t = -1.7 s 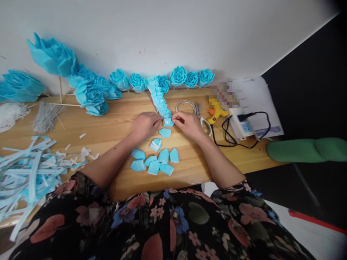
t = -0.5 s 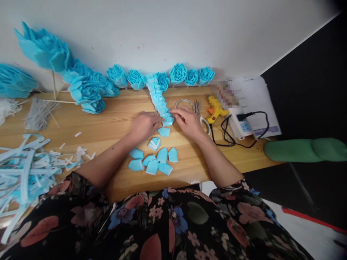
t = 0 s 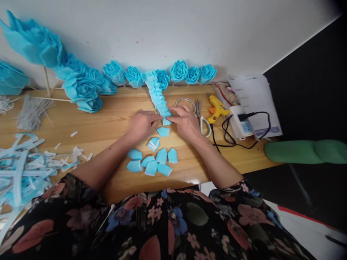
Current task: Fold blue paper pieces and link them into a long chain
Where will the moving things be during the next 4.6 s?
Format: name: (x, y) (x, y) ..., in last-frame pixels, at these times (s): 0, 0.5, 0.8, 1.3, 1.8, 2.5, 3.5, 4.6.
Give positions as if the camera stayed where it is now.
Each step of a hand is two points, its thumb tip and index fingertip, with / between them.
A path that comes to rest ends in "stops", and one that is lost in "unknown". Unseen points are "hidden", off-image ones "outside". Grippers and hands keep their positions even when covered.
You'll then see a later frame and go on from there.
folded blue paper petal: (164, 131) (164, 131) (164, 131) (164, 131) (164, 131) (164, 131) (164, 116) (167, 117)
left hand: (155, 119)/(162, 119) (155, 120)/(161, 121) (154, 119)/(161, 121) (155, 119)/(162, 121) (153, 117)/(161, 118) (152, 115)/(160, 114) (169, 119)/(164, 122) (171, 123)/(164, 124)
right hand: (174, 118)/(164, 120) (180, 114)/(168, 115) (176, 118)/(164, 120) (180, 115)/(168, 116) (178, 118)/(166, 119) (168, 127)/(165, 126) (172, 119)/(170, 122) (169, 121)/(171, 121)

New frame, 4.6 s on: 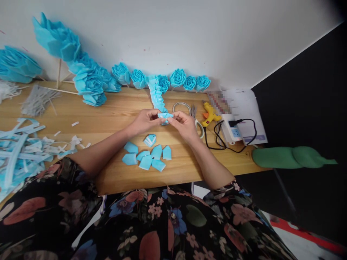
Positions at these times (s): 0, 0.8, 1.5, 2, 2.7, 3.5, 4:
left hand: (168, 120)/(162, 122) (165, 114)/(158, 118) (164, 120)/(163, 121) (163, 121)/(162, 122) (163, 122)/(163, 123) (161, 121)/(163, 122) (165, 121)/(163, 121)

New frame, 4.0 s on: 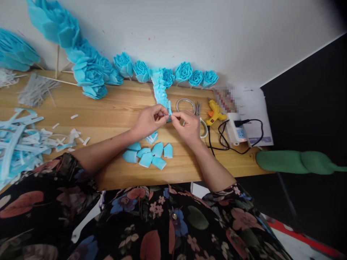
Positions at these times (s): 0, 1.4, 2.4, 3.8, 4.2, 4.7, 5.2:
folded blue paper petal: (169, 109) (168, 111) (171, 107) (171, 114) (170, 116) stops
left hand: (168, 117)/(166, 118) (166, 116)/(165, 118) (168, 108)/(164, 111) (168, 110)/(163, 112) (169, 117)/(166, 117) (165, 118)/(166, 120) (166, 117)/(166, 120)

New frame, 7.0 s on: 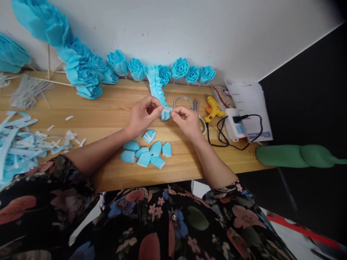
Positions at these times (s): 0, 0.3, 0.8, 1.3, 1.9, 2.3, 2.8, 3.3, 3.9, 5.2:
left hand: (166, 108)/(161, 112) (166, 115)/(165, 114) (164, 116)/(165, 119) (164, 114)/(164, 119) (161, 103)/(158, 109) (165, 105)/(164, 106) (166, 109)/(162, 114) (166, 112)/(162, 116) (165, 114)/(162, 117) (170, 122)/(168, 120)
right hand: (170, 113)/(170, 116) (169, 114)/(169, 118) (169, 116)/(168, 120) (169, 116)/(168, 120) (174, 109)/(175, 112) (173, 110)/(174, 113) (173, 110)/(174, 115) (174, 108)/(167, 110) (173, 111)/(166, 107) (166, 115)/(164, 109)

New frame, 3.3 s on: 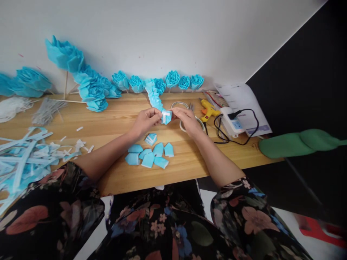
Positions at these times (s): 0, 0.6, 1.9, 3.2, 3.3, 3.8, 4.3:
folded blue paper petal: (166, 117) (166, 118) (164, 120) (166, 116) (166, 115) (169, 112) (170, 111)
left hand: (164, 115)/(161, 119) (164, 117)/(161, 120) (169, 123)/(167, 122) (163, 115)/(162, 116) (161, 113)/(160, 115) (159, 110)/(158, 113) (158, 109)/(157, 112)
right hand: (171, 110)/(165, 113) (170, 113)/(164, 111) (165, 117)/(162, 113) (168, 115)/(164, 108) (168, 114)/(164, 107) (172, 109)/(170, 101) (173, 108)/(170, 103)

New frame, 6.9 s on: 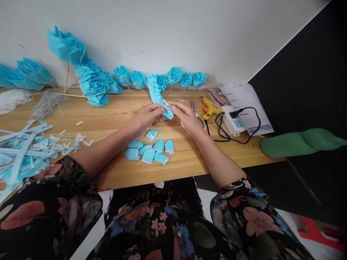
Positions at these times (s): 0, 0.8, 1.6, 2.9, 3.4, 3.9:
right hand: (171, 107)/(164, 105) (170, 111)/(169, 111) (171, 110)/(164, 107) (167, 114)/(164, 105) (168, 112)/(164, 101) (167, 112)/(167, 117)

